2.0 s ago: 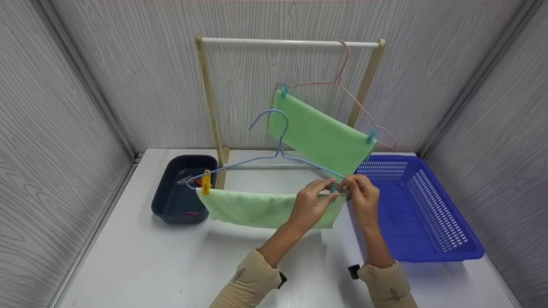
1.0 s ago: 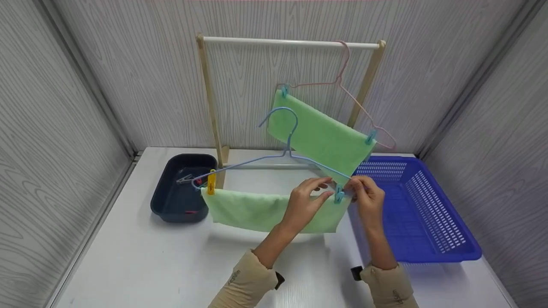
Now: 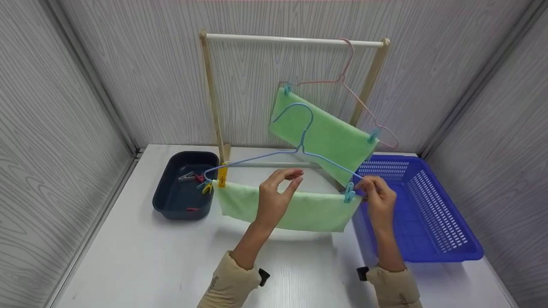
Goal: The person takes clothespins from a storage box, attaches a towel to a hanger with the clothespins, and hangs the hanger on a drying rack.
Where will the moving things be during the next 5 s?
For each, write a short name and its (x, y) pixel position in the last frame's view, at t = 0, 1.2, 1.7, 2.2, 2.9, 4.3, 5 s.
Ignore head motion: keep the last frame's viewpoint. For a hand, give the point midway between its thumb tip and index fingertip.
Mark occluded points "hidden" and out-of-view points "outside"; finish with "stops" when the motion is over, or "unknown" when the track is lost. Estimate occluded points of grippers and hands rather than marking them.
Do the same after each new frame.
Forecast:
blue wire hanger: (301, 151) (310, 151) (312, 150) (313, 148) (312, 149) (307, 144) (305, 141)
light green towel: (286, 210) (295, 210) (296, 209) (296, 208) (295, 210) (293, 207) (294, 203)
yellow clothespin: (223, 175) hidden (234, 172) (234, 170) stops
left hand: (298, 170) (236, 157) (217, 156) (217, 160) stops
right hand: (359, 176) (368, 179) (370, 179) (370, 179) (369, 181) (376, 181) (378, 178)

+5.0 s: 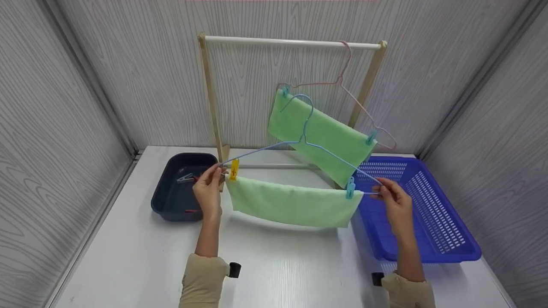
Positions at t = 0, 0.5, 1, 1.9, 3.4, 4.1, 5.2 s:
blue wire hanger: (303, 142) (304, 135) (304, 123) (301, 111) (304, 87) (304, 82) (302, 79)
light green towel: (293, 204) (295, 201) (297, 191) (296, 181) (299, 160) (299, 155) (300, 150)
yellow clothespin: (235, 169) (236, 165) (238, 154) (238, 145) (240, 121) (239, 115) (242, 114)
turquoise clothespin: (350, 188) (353, 184) (354, 172) (351, 159) (353, 134) (354, 126) (351, 123)
left hand: (216, 162) (218, 159) (218, 151) (221, 142) (222, 120) (222, 115) (226, 114)
right hand: (376, 179) (380, 175) (382, 161) (378, 149) (381, 125) (384, 118) (377, 110)

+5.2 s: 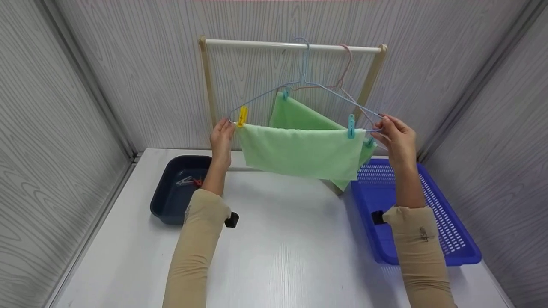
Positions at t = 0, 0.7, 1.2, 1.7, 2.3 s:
light green towel: (301, 153) (296, 157) (296, 158) (292, 151) (294, 143)
yellow clothespin: (242, 117) (240, 116) (243, 114) (247, 104) (259, 94)
turquoise clothespin: (351, 127) (345, 134) (340, 137) (330, 140) (328, 138)
left hand: (226, 117) (224, 116) (226, 119) (239, 135) (240, 142)
right hand: (377, 114) (365, 123) (362, 126) (352, 133) (345, 136)

